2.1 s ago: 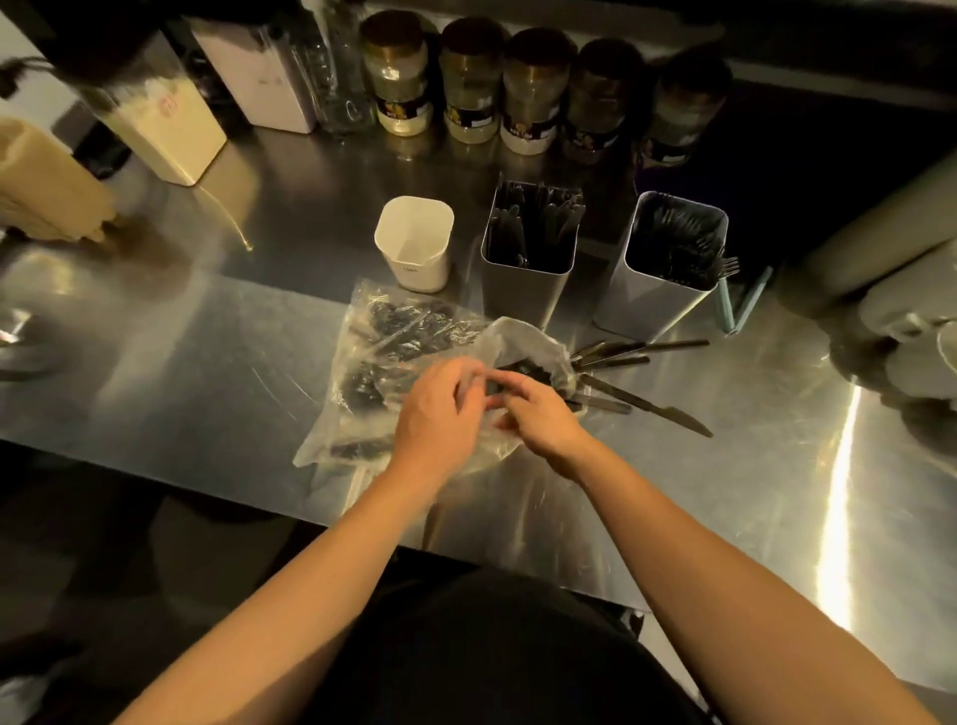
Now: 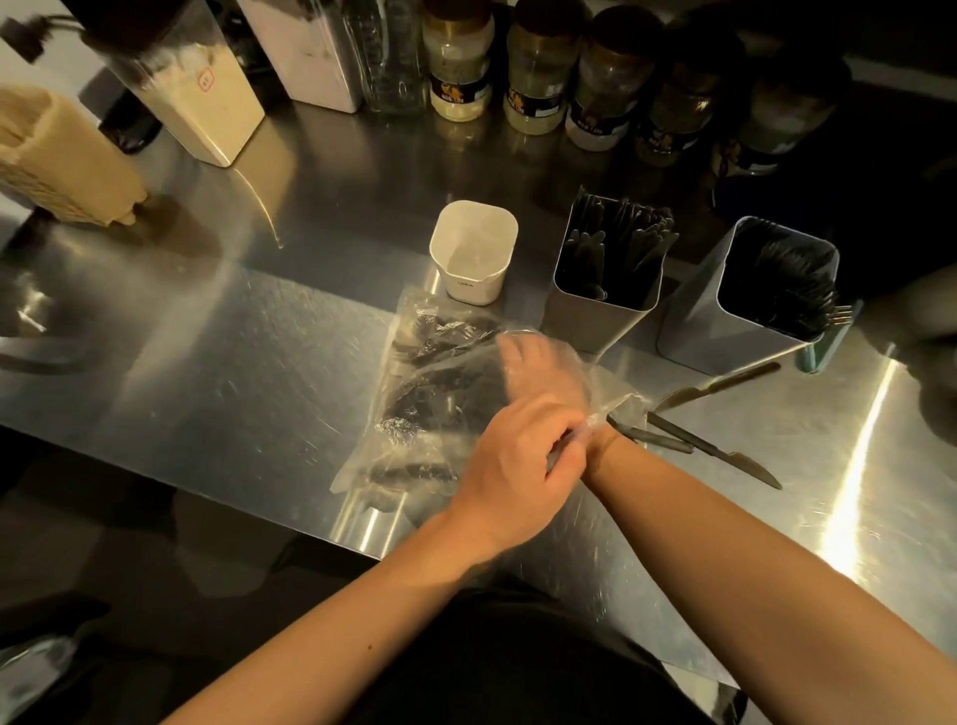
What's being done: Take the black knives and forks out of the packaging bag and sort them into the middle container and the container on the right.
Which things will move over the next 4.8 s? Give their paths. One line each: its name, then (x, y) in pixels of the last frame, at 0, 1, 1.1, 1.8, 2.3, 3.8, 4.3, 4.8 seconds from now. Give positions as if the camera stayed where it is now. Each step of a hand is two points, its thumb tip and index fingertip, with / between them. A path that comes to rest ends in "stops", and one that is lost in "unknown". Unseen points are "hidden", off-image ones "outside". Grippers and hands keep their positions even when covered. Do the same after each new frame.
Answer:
clear plastic bag: (471, 407) (475, 412) (475, 414) (456, 421) (457, 421) (478, 428) stops
bunch of black plastic cutlery: (471, 389) (499, 394) (500, 396) (546, 401) (728, 471) (781, 498) (746, 469) (783, 457)
few black plastic knives: hidden hidden hidden hidden hidden (630, 336) (580, 302) (562, 194)
left hand: (576, 423)/(569, 436) (447, 384)/(425, 345) (448, 384)/(424, 344) (545, 404)/(534, 349) (506, 400)/(487, 354) (620, 304)/(632, 299) (565, 262)/(584, 239) (538, 155)/(547, 140)

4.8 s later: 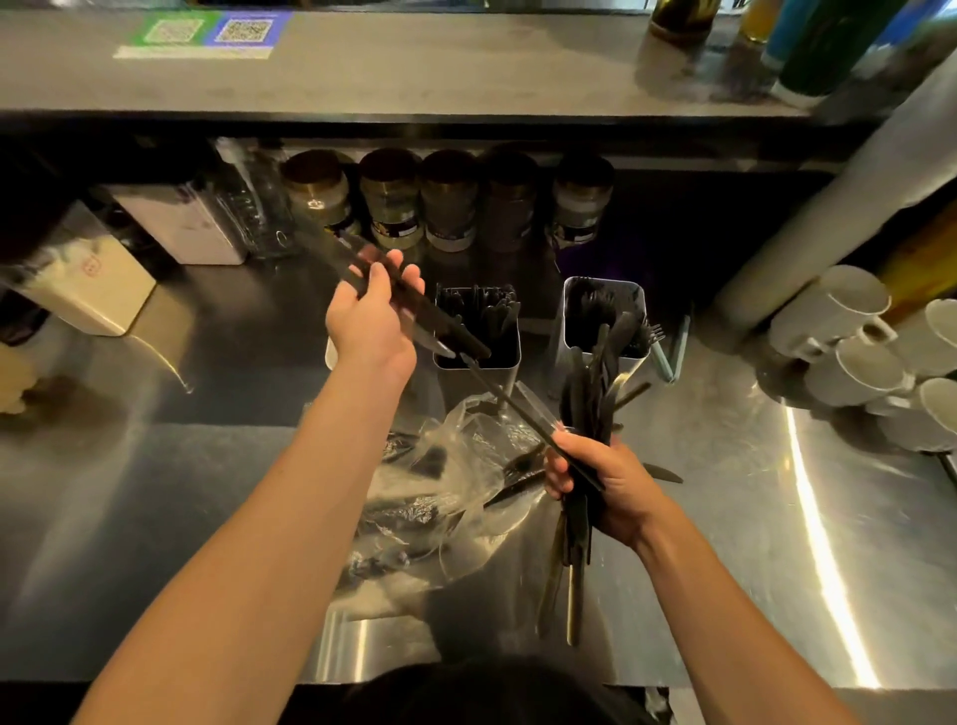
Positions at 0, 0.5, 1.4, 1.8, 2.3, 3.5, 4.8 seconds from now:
bunch of black plastic cutlery: (583, 445) (604, 433) (600, 425) (584, 413) (605, 407) (457, 387) (535, 404)
few black plastic knives: (407, 296) (437, 243) (491, 291) hidden hidden hidden hidden
black plastic knife: (526, 419) (547, 398) (548, 383) (516, 366) (455, 279) hidden hidden
transparent plastic spoons: (538, 410) (563, 393) (566, 376) (549, 367) (574, 371) (364, 340) hidden
left hand: (384, 272)/(387, 260) (450, 253)/(459, 238) (451, 283)/(452, 267) (500, 337)/(510, 329) (441, 248)/(444, 239) (369, 331)/(358, 319) (447, 302)/(452, 297)
right hand: (548, 437)/(558, 451) (568, 420)/(575, 435) (565, 402)/(568, 412) (547, 398)/(549, 401) (572, 391)/(577, 394) (418, 386)/(432, 397) (502, 388)/(492, 384)

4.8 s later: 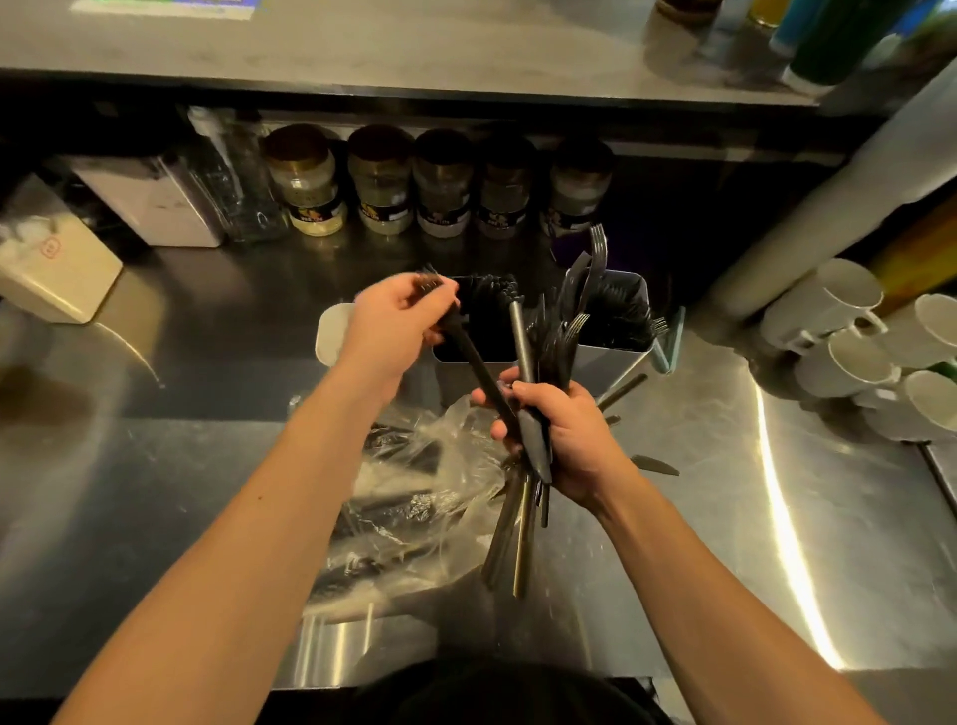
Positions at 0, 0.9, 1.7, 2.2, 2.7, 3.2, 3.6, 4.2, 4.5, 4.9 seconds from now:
bunch of black plastic cutlery: (544, 401) (685, 412) (670, 403) (591, 409) (589, 412) (579, 421) (610, 419) (668, 429) (688, 423) (688, 427)
black plastic fork: (471, 354) (612, 278) hidden hidden hidden hidden hidden hidden hidden hidden
black plastic knife: (529, 389) (676, 400) (636, 390) (453, 281) hidden hidden hidden hidden hidden hidden
few black plastic forks: hidden hidden hidden hidden (600, 335) (565, 338) (594, 336) (654, 224) (656, 228) (652, 238)
black plastic fork: hidden hidden hidden hidden hidden hidden hidden (653, 394) (675, 389) (676, 387)
left hand: (451, 293)/(457, 288) (606, 251)/(627, 251) (634, 335)/(638, 322) (449, 251)/(453, 238) (531, 323)/(548, 341) (578, 272)/(557, 268) (604, 275)/(581, 292) (621, 161)/(616, 172) (613, 164)/(620, 171) (632, 191)/(633, 189)
right hand: (510, 385)/(498, 380) (653, 397)/(647, 383) (641, 381)/(613, 380) (552, 387)/(548, 388) (546, 398)/(527, 394) (547, 415)/(548, 420) (580, 404)/(586, 406) (637, 409)/(647, 418) (652, 398)/(667, 408) (656, 400)/(674, 410)

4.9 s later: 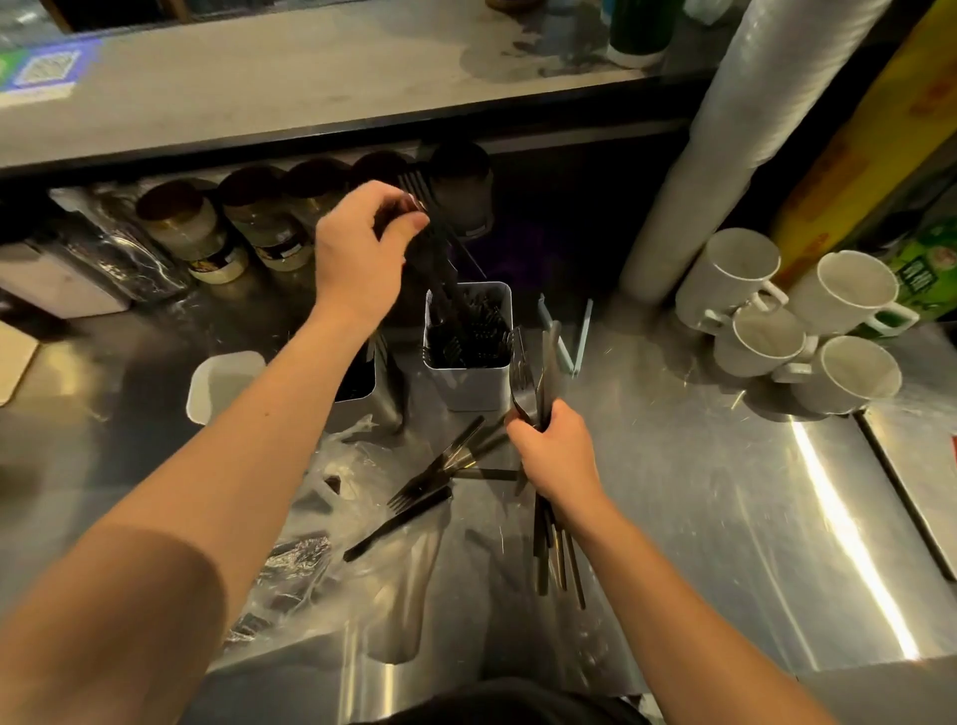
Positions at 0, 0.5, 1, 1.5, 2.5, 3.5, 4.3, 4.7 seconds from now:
bunch of black plastic cutlery: (541, 444) (544, 438) (544, 433) (522, 414) (525, 419) (390, 467) (269, 479) (243, 470)
few black plastic forks: (438, 262) (468, 321) hidden hidden hidden hidden hidden hidden
black plastic fork: (526, 404) (531, 400) (539, 388) (509, 372) (457, 296) hidden hidden hidden
few black plastic knives: hidden hidden hidden (526, 365) (538, 367) (355, 391) (196, 370) (166, 347)
left hand: (420, 213)/(419, 211) (402, 211)/(421, 224) (467, 248)/(475, 228) (511, 353)/(504, 346) (440, 274)/(462, 260) (360, 336)/(362, 323) (198, 329)/(199, 319) (179, 314)/(186, 309)
right hand: (509, 419)/(523, 429) (511, 407)/(521, 425) (512, 407)/(514, 410) (466, 378)/(488, 371) (512, 354)/(494, 380) (355, 401)/(331, 419) (224, 419)/(224, 459) (199, 411)/(204, 455)

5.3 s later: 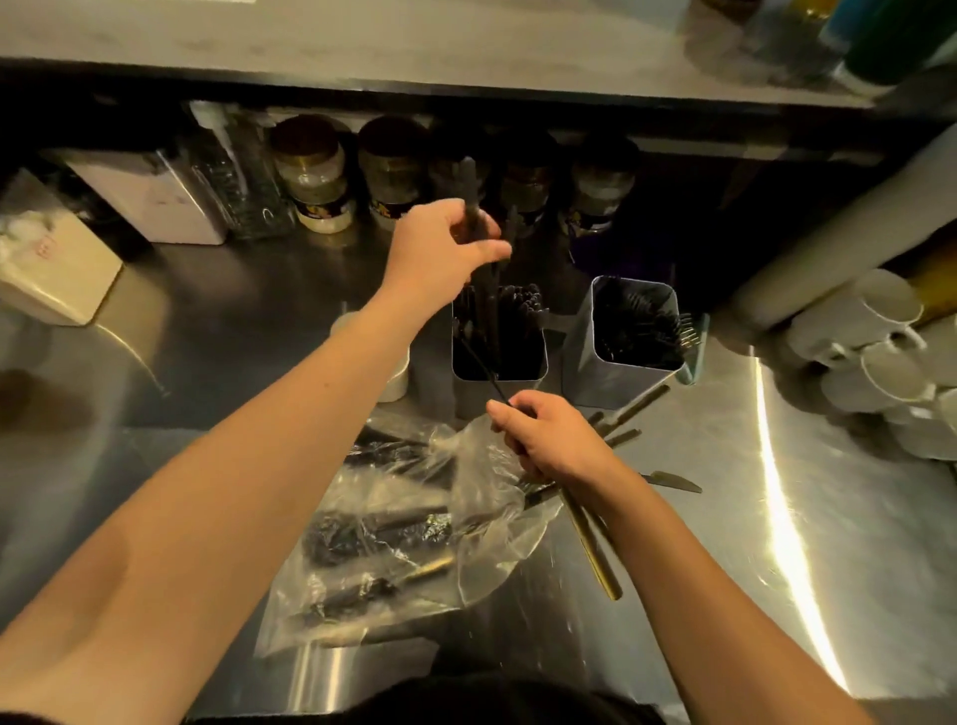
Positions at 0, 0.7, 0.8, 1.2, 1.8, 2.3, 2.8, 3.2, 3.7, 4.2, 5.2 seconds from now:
bunch of black plastic cutlery: (541, 451) (576, 453) (576, 451) (574, 451) (572, 442) (568, 441) (551, 441) (560, 428) (648, 435) (763, 339) (699, 357)
few black plastic knives: (480, 262) (523, 307) (523, 307) (523, 292) (500, 273) hidden hidden hidden hidden hidden hidden
black plastic fork: (490, 377) (571, 359) (571, 357) (566, 356) (567, 347) (561, 338) (493, 289) (445, 272) (605, 299) (724, 309) hidden
left hand: (504, 241)/(494, 232) (474, 275)/(465, 228) (477, 278)/(469, 227) (539, 283)/(527, 231) (499, 246)/(498, 236) (518, 282)/(512, 275) (485, 264)/(518, 261) (426, 240)/(453, 227) (573, 280)/(579, 279) (634, 288)/(637, 302) (694, 364)/(698, 387)
right hand: (488, 401)/(499, 433) (566, 386)/(537, 383) (567, 384)/(535, 380) (561, 379)/(529, 376) (562, 370)/(530, 365) (557, 362)/(524, 353) (552, 332)/(517, 340) (583, 333)/(557, 332) (663, 331)/(655, 352) (748, 298)/(738, 298) (719, 309)/(701, 287)

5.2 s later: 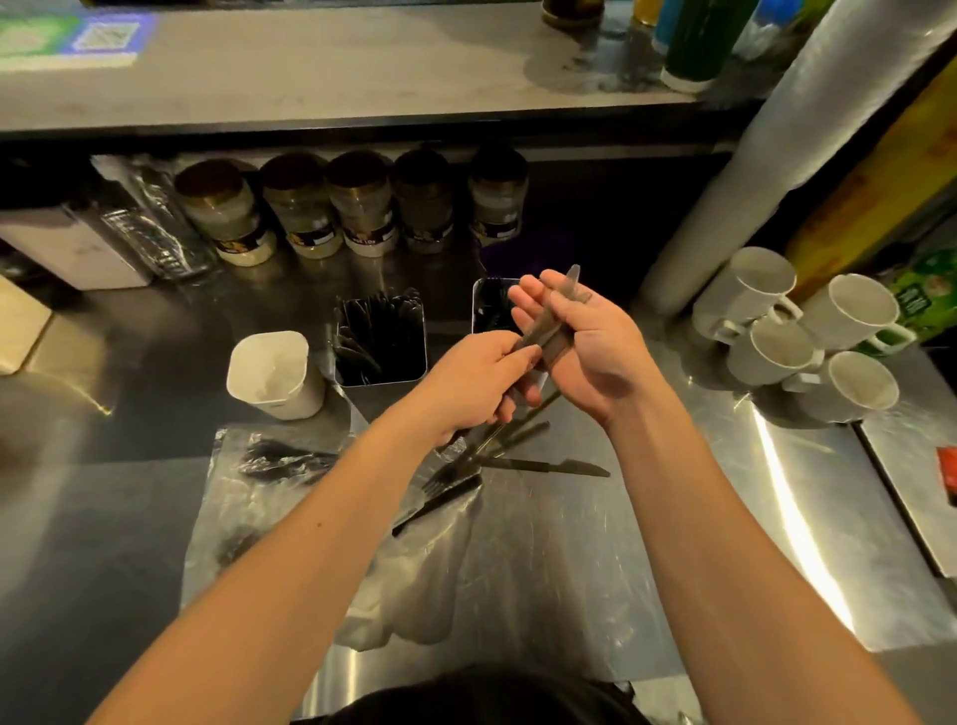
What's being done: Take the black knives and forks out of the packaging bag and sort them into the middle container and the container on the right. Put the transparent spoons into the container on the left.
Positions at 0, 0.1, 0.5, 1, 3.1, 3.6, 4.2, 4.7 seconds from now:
clear plastic bag: (351, 546) (351, 546) (351, 546) (351, 546) (278, 525) (340, 517) (336, 522) (346, 515)
bunch of black plastic cutlery: (538, 341) (531, 341) (482, 352) (398, 280) hidden hidden hidden hidden
left hand: (531, 348)/(539, 369) (524, 346)/(533, 368) (491, 341)/(501, 349) (399, 292)/(395, 272) (252, 449)/(271, 437) (216, 474)/(222, 476) (219, 497)/(214, 485) (200, 513)/(219, 498)
right hand: (548, 295)/(536, 277) (541, 296)/(529, 280) (500, 324)/(487, 333) (392, 275)/(392, 261) unknown

